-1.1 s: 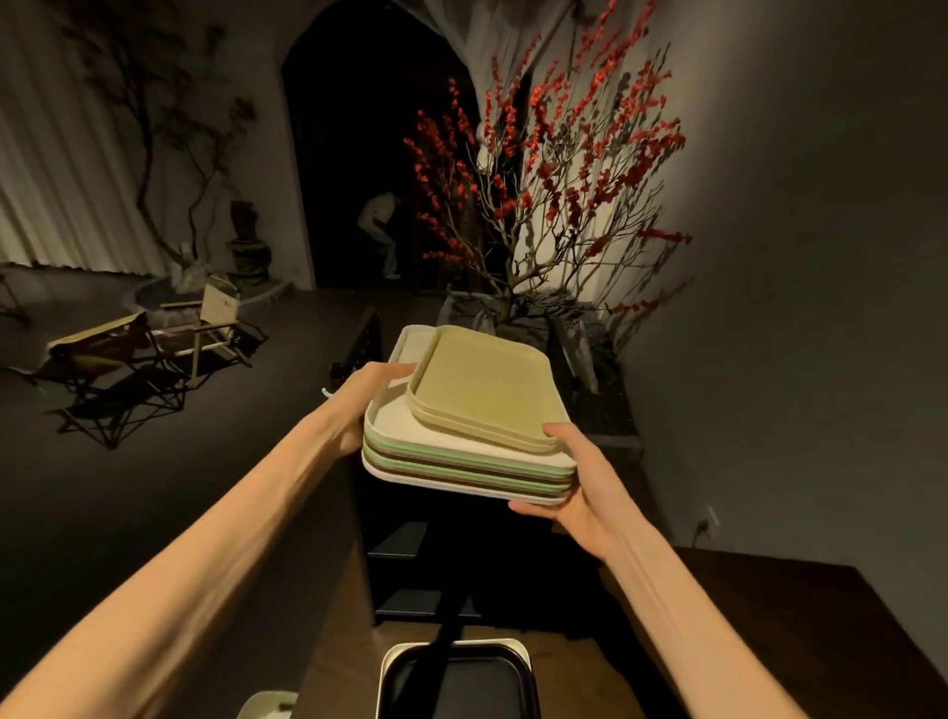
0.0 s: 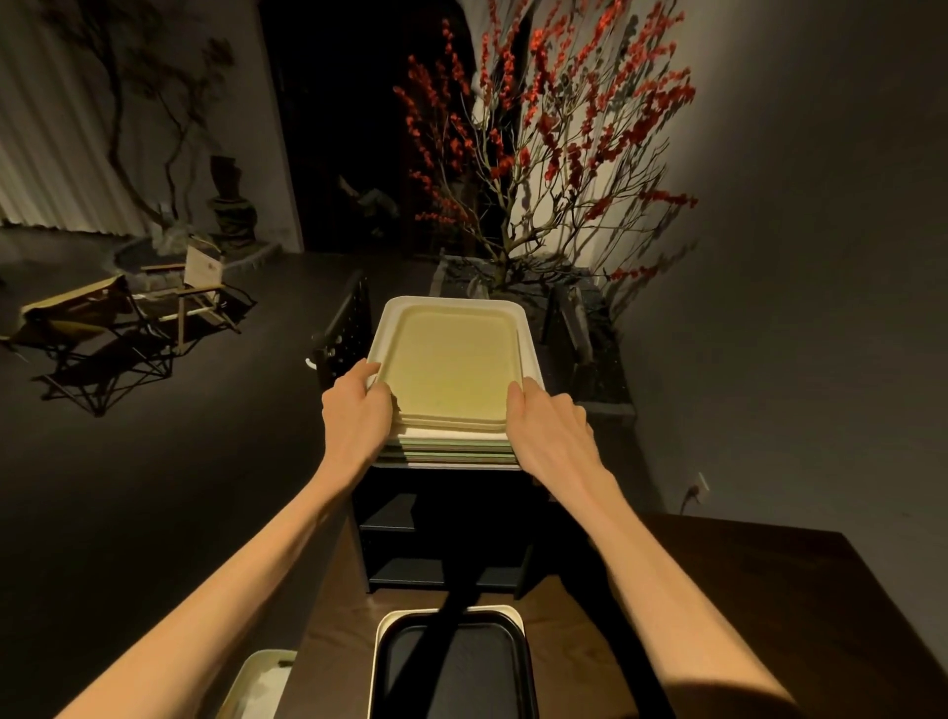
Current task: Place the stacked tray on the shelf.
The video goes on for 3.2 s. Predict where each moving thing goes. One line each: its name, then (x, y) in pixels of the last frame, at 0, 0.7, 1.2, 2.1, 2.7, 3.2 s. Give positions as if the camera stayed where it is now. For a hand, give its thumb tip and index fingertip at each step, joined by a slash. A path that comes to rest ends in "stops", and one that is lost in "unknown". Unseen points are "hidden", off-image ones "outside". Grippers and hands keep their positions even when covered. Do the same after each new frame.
stack of green, white and brown trays: (453, 379) (452, 375) (446, 373) (445, 405) stops
stack of black trays: (452, 670) (452, 670) (452, 670) outside outside outside
left hand: (376, 388)/(382, 362) (376, 378)/(388, 366) (401, 482)/(411, 467) outside outside outside
right hand: (525, 396)/(522, 403) (520, 380)/(524, 382) (447, 478)/(442, 459) outside outside outside

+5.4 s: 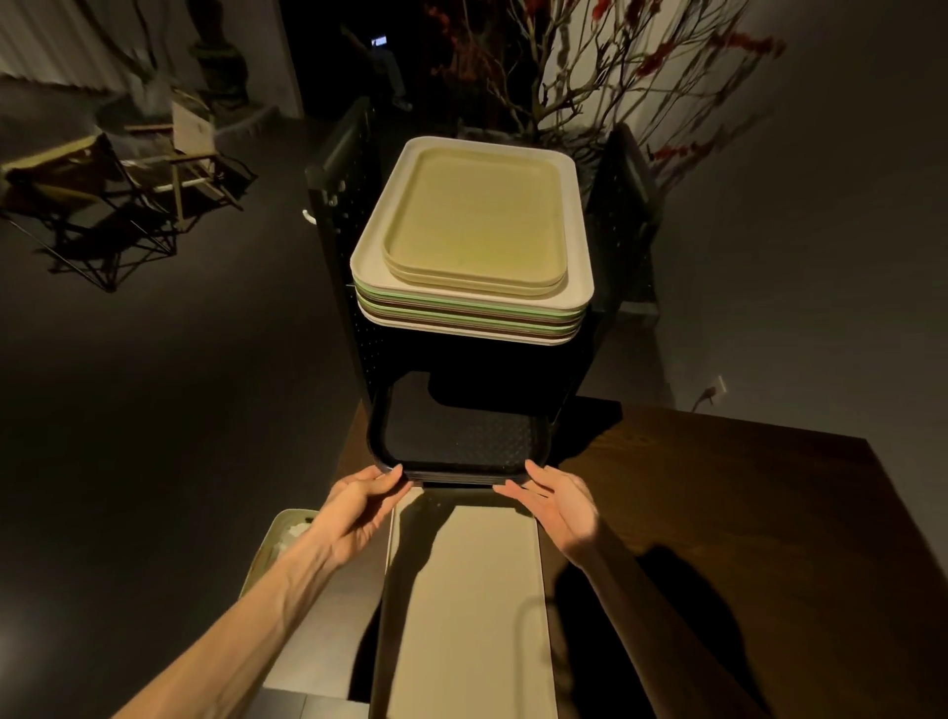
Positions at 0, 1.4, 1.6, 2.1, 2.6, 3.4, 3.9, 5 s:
large beige tray: (468, 608) (465, 616) (465, 618) (452, 596) (447, 583) (449, 533) (448, 521) (447, 497)
left hand: (403, 479)/(408, 472) outside/(384, 715) outside (364, 703)/(371, 677) (356, 704)/(368, 668) (377, 591)/(383, 561) (374, 584)/(382, 567) (412, 529)/(430, 540)
right hand: (529, 471)/(530, 467) (533, 706)/(543, 699) (539, 699)/(537, 700) (538, 674)/(532, 659) (539, 665)/(531, 649) (529, 569)/(523, 565) (519, 590)/(514, 591) (511, 539)/(504, 544)

